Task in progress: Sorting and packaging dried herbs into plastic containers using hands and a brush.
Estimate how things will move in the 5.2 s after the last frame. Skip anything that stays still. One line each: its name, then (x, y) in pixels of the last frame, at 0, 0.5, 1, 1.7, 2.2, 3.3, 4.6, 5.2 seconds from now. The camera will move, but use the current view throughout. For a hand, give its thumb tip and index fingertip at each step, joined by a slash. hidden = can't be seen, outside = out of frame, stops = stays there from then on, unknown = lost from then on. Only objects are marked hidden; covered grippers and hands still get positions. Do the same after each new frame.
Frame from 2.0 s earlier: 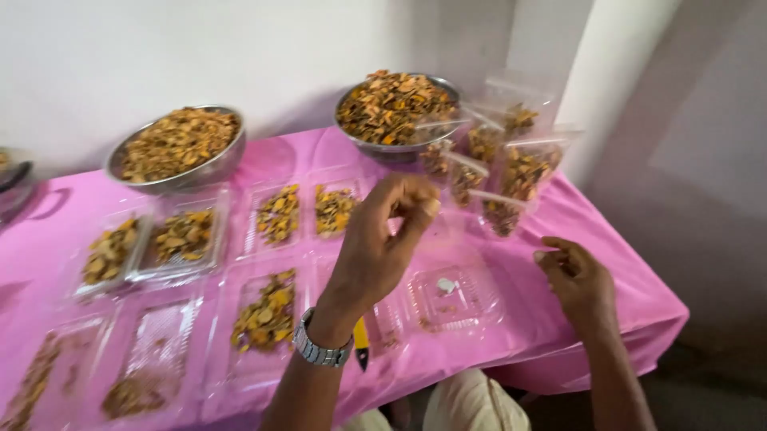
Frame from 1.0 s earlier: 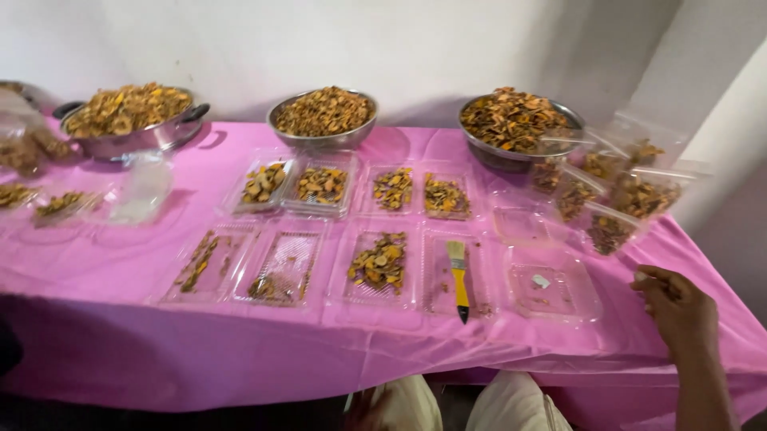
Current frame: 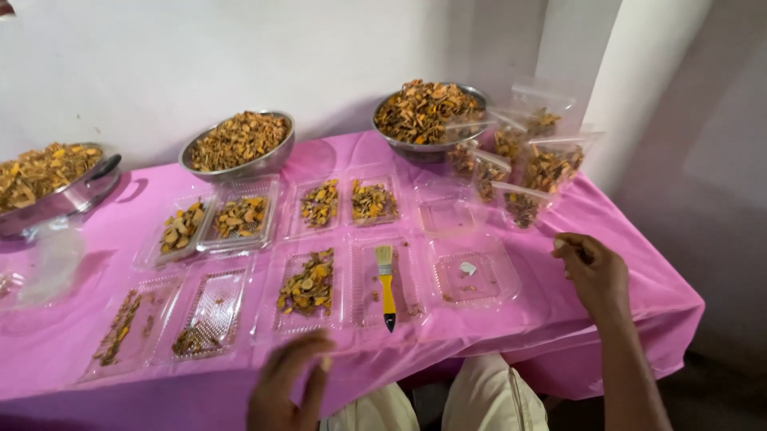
yellow-handled brush: (386, 286) (386, 286) (386, 286) (386, 286) (413, 265) (416, 297) (433, 313) (391, 277)
clear clamshell container with herbs in one half: (346, 287) (346, 287) (346, 287) (346, 287) (349, 288) (358, 318) (354, 295) (351, 288)
left hand: (326, 365)/(335, 347) (331, 341)/(328, 315) (318, 341)/(314, 323) (343, 359)/(335, 333) (408, 337)/(404, 325) (384, 381)/(363, 376) (279, 261)/(285, 270) (291, 252)/(306, 241)
right hand: (560, 248)/(561, 237) (553, 260)/(543, 254) (510, 338)/(496, 293) (407, 342)/(392, 314) (424, 274)/(423, 259) (421, 316)/(422, 307) (452, 317)/(455, 302) (398, 308)/(396, 294)

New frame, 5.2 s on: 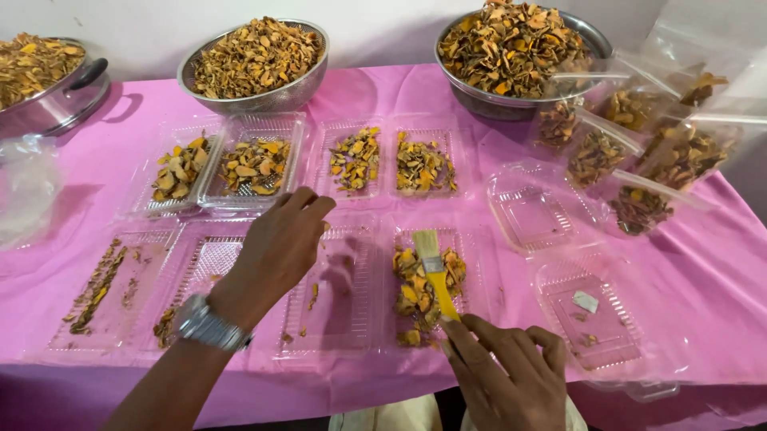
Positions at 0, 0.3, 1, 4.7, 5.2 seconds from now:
clear clamshell container with herbs in one half: (381, 287) (376, 273) stops
empty clear zip bag: hidden hidden hidden (37, 163) outside
left hand: (307, 228)/(328, 215) (311, 282)/(322, 263) (308, 351)/(320, 324) (22, 136)/(28, 131) outside
right hand: (450, 340)/(451, 324) (458, 418)/(472, 326) (507, 349)/(511, 314) unknown

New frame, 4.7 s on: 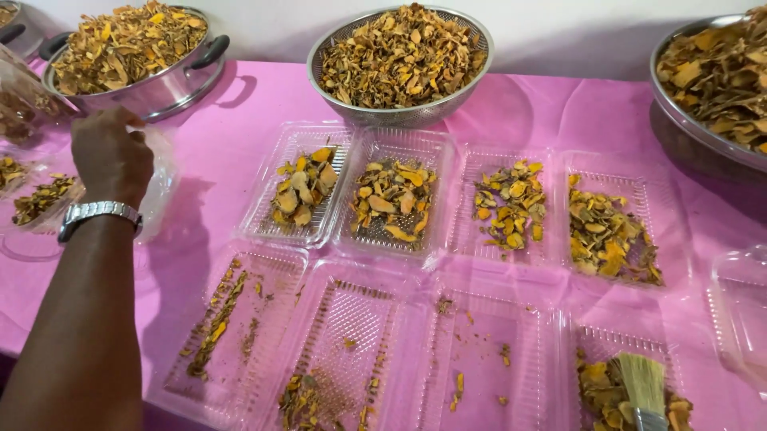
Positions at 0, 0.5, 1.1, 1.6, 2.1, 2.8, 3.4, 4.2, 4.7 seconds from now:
yellow-handled brush: (647, 405) (647, 405) (647, 405) (647, 405) (647, 405) (647, 405) (647, 405) outside outside
empty clear zip bag: (146, 162) (33, 80) outside outside outside outside outside stops
left hand: (135, 131)/(142, 126) outside/(14, 43) (744, 419)/(737, 405) outside outside (311, 382)/(321, 391) (272, 342)/(262, 301) (673, 413)/(645, 388) (641, 423)/(646, 422)

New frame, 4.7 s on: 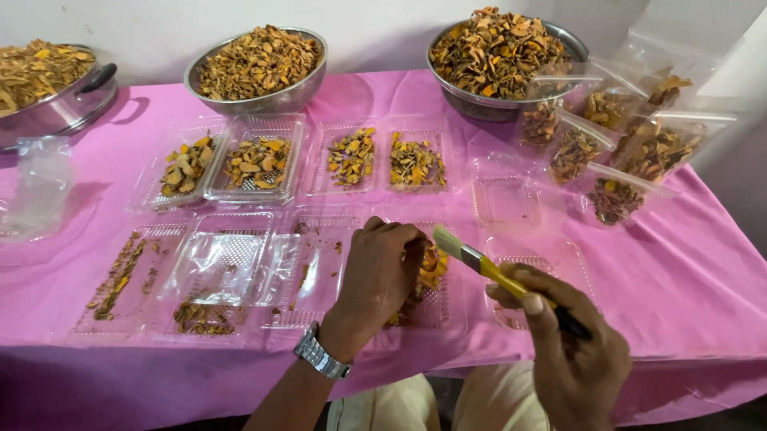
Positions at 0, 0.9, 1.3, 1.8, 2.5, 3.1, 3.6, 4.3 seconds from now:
yellow-handled brush: (503, 278) (495, 318) (653, 325) (659, 331) (434, 270) (428, 287) stops
empty clear clamshell container: (518, 239) (518, 239) (518, 239) (518, 239) (518, 239) (509, 239) (515, 212) (258, 141)
left hand: (420, 250)/(424, 250) (413, 249)/(423, 234) (513, 252)/(512, 255) (521, 274)/(533, 260) (389, 249)/(401, 246) (462, 165)/(473, 169) (444, 117)/(452, 124) (142, 122)/(129, 120)
right hand: (528, 301)/(524, 276) (535, 333)/(517, 317) (721, 363)/(691, 349) (725, 370)/(701, 354) (423, 335)/(423, 292) (574, 317)/(596, 286) (611, 303)/(600, 277) (384, 186)/(378, 169)

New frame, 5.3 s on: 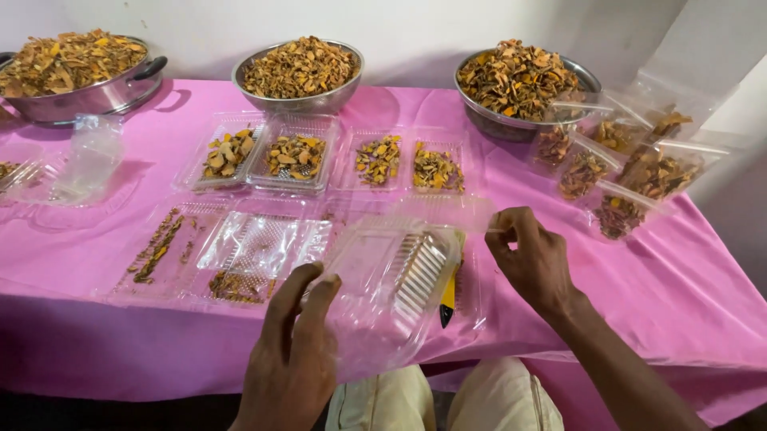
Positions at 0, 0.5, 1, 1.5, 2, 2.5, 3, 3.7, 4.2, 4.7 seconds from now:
yellow-handled brush: (449, 291) (449, 291) (449, 291) (449, 291) (460, 271) (491, 248) (498, 270) (507, 271) (502, 280) (523, 288)
empty clear clamshell container: (401, 269) (501, 152) (549, 246) (542, 240) stops
empty clear zip bag: (264, 244) (264, 244) (264, 244) (264, 244) (264, 244) (264, 244) (264, 244) (235, 293) (263, 377) (264, 389)
left hand: (320, 320)/(333, 284) (398, 119)/(406, 87) (485, 168)/(500, 170) (471, 249)/(485, 247) (149, 126)/(158, 130) (401, 269)/(421, 261) (411, 277)/(414, 263) (222, 261)/(232, 239) (244, 359)/(232, 309) (251, 356)/(234, 300)
right hand: (498, 233)/(505, 226) (592, 221)/(600, 197) (605, 321)/(599, 302) (612, 324)/(624, 294) (471, 336)/(446, 312) (494, 261)/(489, 239) (498, 285)/(485, 265) (505, 284)/(496, 265) (503, 295)/(494, 275) (521, 299)/(512, 281)

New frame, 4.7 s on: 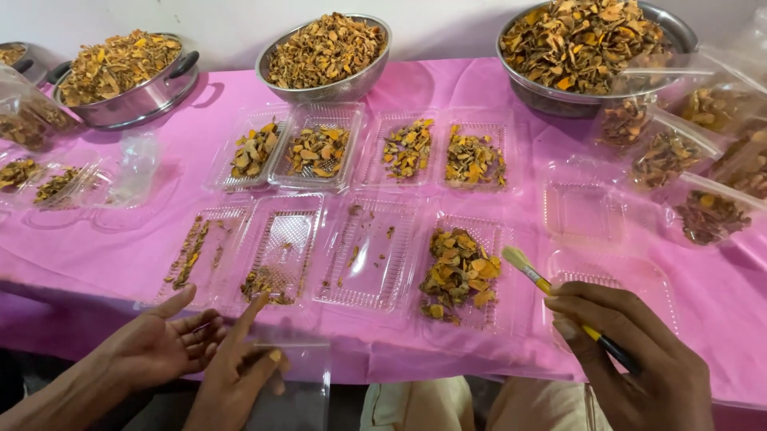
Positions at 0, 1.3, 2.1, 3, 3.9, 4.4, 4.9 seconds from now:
yellow-handled brush: (566, 306) (569, 304) (506, 303) (348, 267) stops
empty clear zip bag: (291, 385) (326, 402) (400, 230) (377, 238) stops
clear clamshell container with herbs in both halves: (285, 148) (285, 148) (285, 148) (295, 146) (285, 145) (257, 141) (190, 261)
left hand: (275, 356)/(260, 298) (288, 340)/(307, 309) (378, 195)/(390, 169) (243, 150)/(230, 147) (219, 148)/(217, 148) (194, 140)/(183, 153) (124, 245)/(131, 244)
right hand: (560, 326)/(549, 303) (568, 321)/(556, 304) (515, 338)/(501, 305) (354, 134)/(372, 136) (354, 132)/(361, 141) (336, 134)/(340, 148) (274, 253)/(286, 269)

